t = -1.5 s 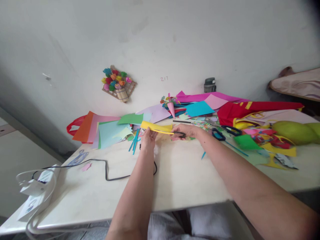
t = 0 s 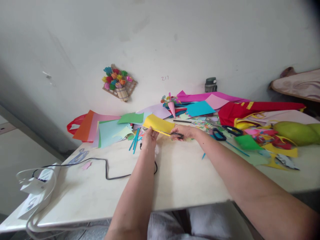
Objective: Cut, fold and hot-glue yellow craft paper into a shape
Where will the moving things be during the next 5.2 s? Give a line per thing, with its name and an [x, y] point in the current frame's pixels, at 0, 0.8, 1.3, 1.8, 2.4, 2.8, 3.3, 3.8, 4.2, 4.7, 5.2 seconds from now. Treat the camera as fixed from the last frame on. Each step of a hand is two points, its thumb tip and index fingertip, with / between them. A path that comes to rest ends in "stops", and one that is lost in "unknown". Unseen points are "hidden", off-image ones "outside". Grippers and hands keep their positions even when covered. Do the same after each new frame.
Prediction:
right hand: [170, 138]/[173, 139] [173, 137]/[174, 138] [173, 137]/[175, 138] [174, 136]/[175, 138] [173, 136]/[174, 138] [173, 135]/[173, 138] [174, 136]/[174, 138] [173, 136]/[174, 138] [173, 137]/[175, 138] [173, 136]/[175, 138] [173, 134]/[170, 133]

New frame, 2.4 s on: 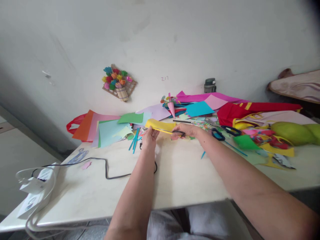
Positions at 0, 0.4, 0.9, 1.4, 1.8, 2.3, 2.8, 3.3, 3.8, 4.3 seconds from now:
right hand: [172, 136]/[173, 138] [173, 135]/[173, 138] [174, 136]/[174, 138] [172, 136]/[174, 138] [172, 137]/[175, 138] [172, 136]/[174, 138] [172, 134]/[170, 133] stops

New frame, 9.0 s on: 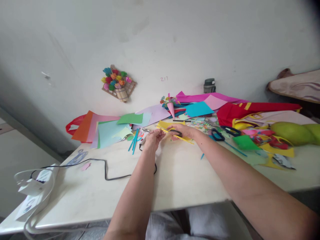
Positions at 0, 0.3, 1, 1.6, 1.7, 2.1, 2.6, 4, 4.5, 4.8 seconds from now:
yellow paper sheet: [167, 125] [167, 126] [169, 134] stops
small black-handled scissors: hidden hidden [172, 129] [171, 126] [170, 127] [168, 128] [171, 126] [188, 127] [190, 127] [190, 129]
thin yellow paper strip: hidden hidden [155, 124] [154, 122] [153, 122] [150, 120] [137, 120] [134, 142] stops
left hand: [161, 130]/[160, 130] [160, 130]/[160, 130] [154, 127]/[154, 128] [163, 127]/[162, 129] [164, 127]/[163, 130] [161, 126]/[160, 129] [140, 129]/[139, 132] [151, 134]/[153, 133] [162, 140]/[163, 137] [163, 139]/[163, 137]

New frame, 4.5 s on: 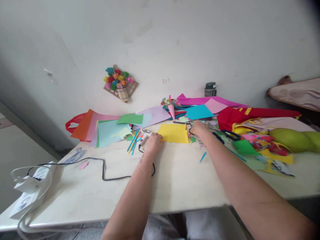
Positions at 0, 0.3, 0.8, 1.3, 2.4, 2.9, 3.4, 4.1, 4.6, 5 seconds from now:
yellow paper sheet: [173, 133] [173, 133] [173, 133] [173, 133] [171, 131] [175, 132] [170, 130] [166, 124] [170, 127] [171, 129]
small black-handled scissors: [190, 130] [190, 131] [195, 130] [200, 127] stops
left hand: [162, 141]/[163, 139] [162, 141]/[163, 139] [147, 137]/[145, 134] [152, 137]/[153, 136] [164, 139]/[166, 139] [167, 141]/[166, 142] [165, 137]/[164, 139] [157, 132]/[157, 134] [162, 134]/[161, 136] [165, 139]/[166, 139]
right hand: [192, 131]/[193, 127] [191, 132]/[192, 129] [176, 135]/[176, 134] [175, 142]/[174, 140] [175, 139]/[176, 139] [180, 143]/[180, 140] [177, 129]/[177, 128] [166, 141]/[164, 134] [174, 134]/[172, 129] [186, 128]/[182, 121]

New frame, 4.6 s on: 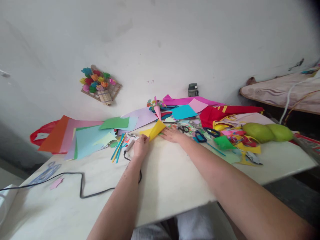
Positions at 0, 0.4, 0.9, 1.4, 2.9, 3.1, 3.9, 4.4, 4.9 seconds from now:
yellow paper sheet: [154, 130] [156, 132] [154, 133] [155, 134] [155, 133] [156, 133] [154, 137] stops
white hot glue gun: [131, 141] [131, 141] [131, 141] [131, 141] [131, 141] [131, 141] [130, 141] [106, 147] [86, 164]
left hand: [148, 138]/[148, 139] [152, 143]/[153, 142] [153, 144]/[154, 144] [156, 144]/[156, 144] [155, 143]/[154, 141] [156, 143]/[154, 140] [132, 145]/[126, 144] [111, 149]/[107, 150] [89, 168]/[84, 169]
right hand: [161, 136]/[159, 131] [172, 129]/[168, 122] [163, 141]/[164, 140] stops

